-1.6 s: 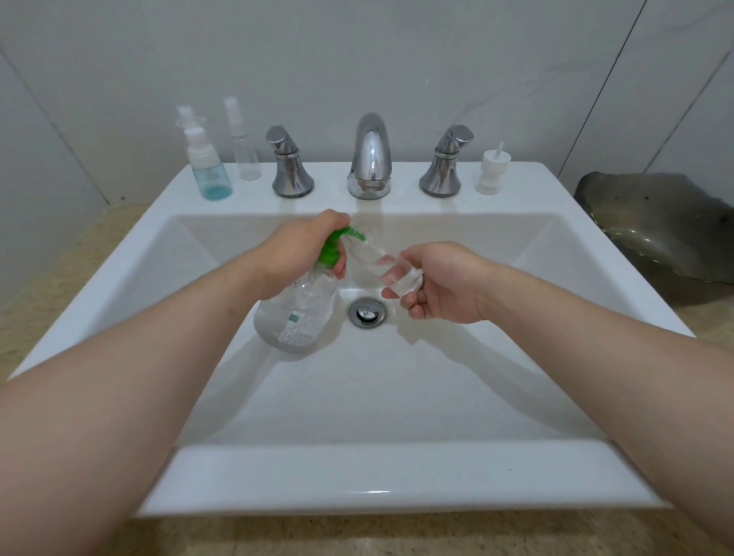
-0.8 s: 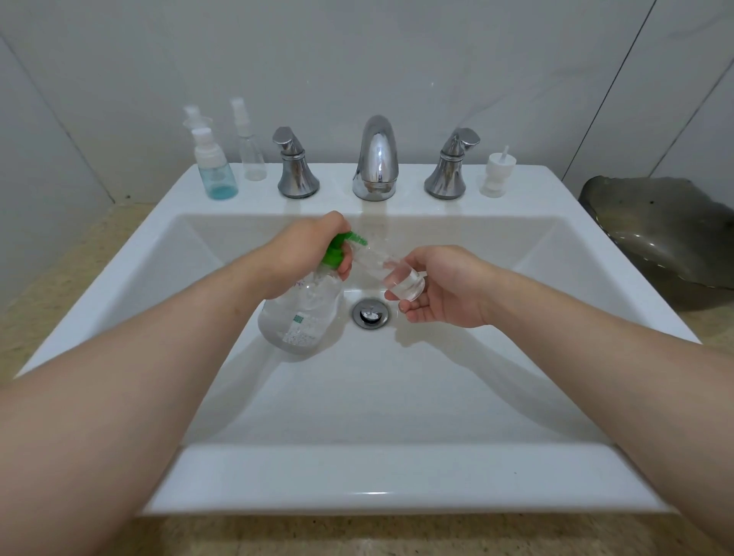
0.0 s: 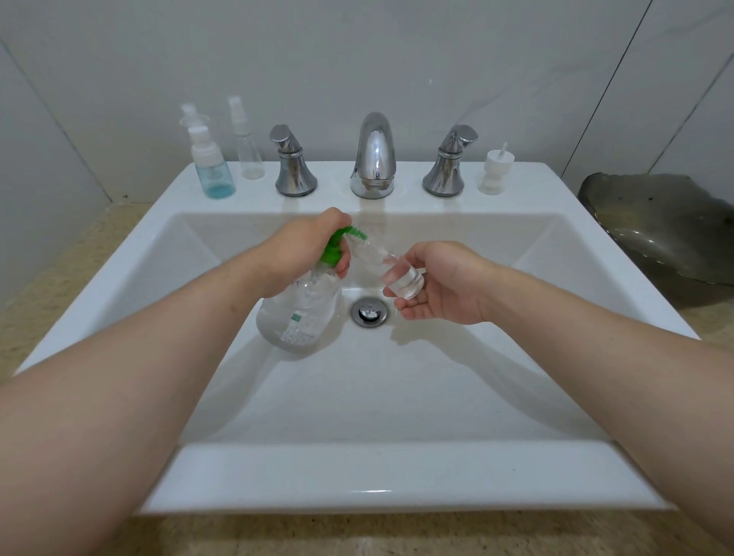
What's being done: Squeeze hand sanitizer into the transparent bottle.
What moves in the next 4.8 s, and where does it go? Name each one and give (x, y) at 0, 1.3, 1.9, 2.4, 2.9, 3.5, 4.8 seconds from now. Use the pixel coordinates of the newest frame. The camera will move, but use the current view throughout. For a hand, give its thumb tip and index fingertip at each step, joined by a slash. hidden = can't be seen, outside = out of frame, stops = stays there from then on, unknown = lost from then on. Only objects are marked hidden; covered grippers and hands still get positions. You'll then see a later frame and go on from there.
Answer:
hand sanitizer bottle with green pump: (303, 302) (303, 301) (306, 301) (315, 305) (318, 297) (319, 291) (316, 291)
left hand: (344, 220)/(336, 270) (345, 220)/(335, 268) (359, 223)/(348, 257) (358, 269)/(335, 227) (341, 258)/(334, 198) (348, 298)/(337, 203) (346, 295)/(336, 198)
right hand: (399, 280)/(383, 284) (394, 283)/(384, 280) (399, 284)/(389, 275) (401, 291)/(390, 280) (407, 288)/(392, 283) (405, 286)/(392, 285) (410, 294)/(398, 287)

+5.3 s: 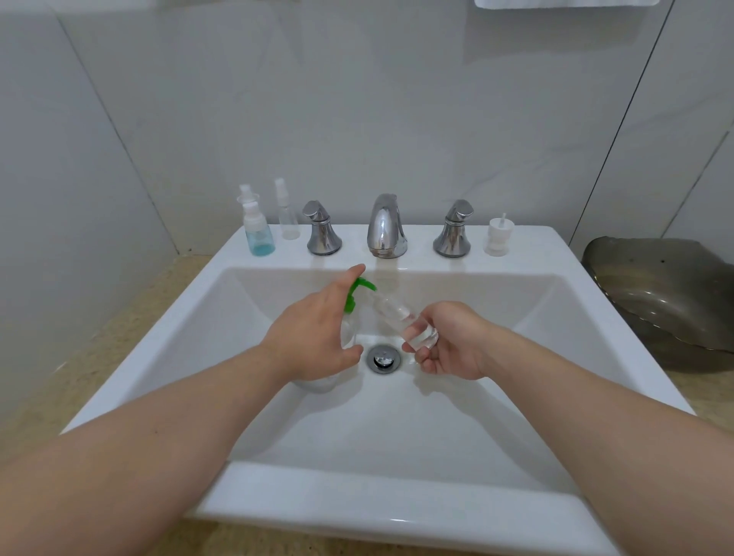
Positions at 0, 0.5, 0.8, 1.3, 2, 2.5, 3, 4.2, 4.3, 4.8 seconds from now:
left hand: (361, 343)/(356, 258) (361, 346)/(361, 264) (363, 344)/(359, 265) (362, 346)/(363, 268) (360, 347)/(362, 270) (361, 346)/(361, 274) (359, 345)/(360, 265) (360, 345)/(360, 273) (360, 345)/(361, 276) (360, 345)/(360, 268)
right hand: (418, 339)/(408, 338) (421, 339)/(409, 327) (409, 293)/(403, 333) (393, 301)/(397, 320) (385, 314)/(390, 320) (405, 354)/(402, 337) stops

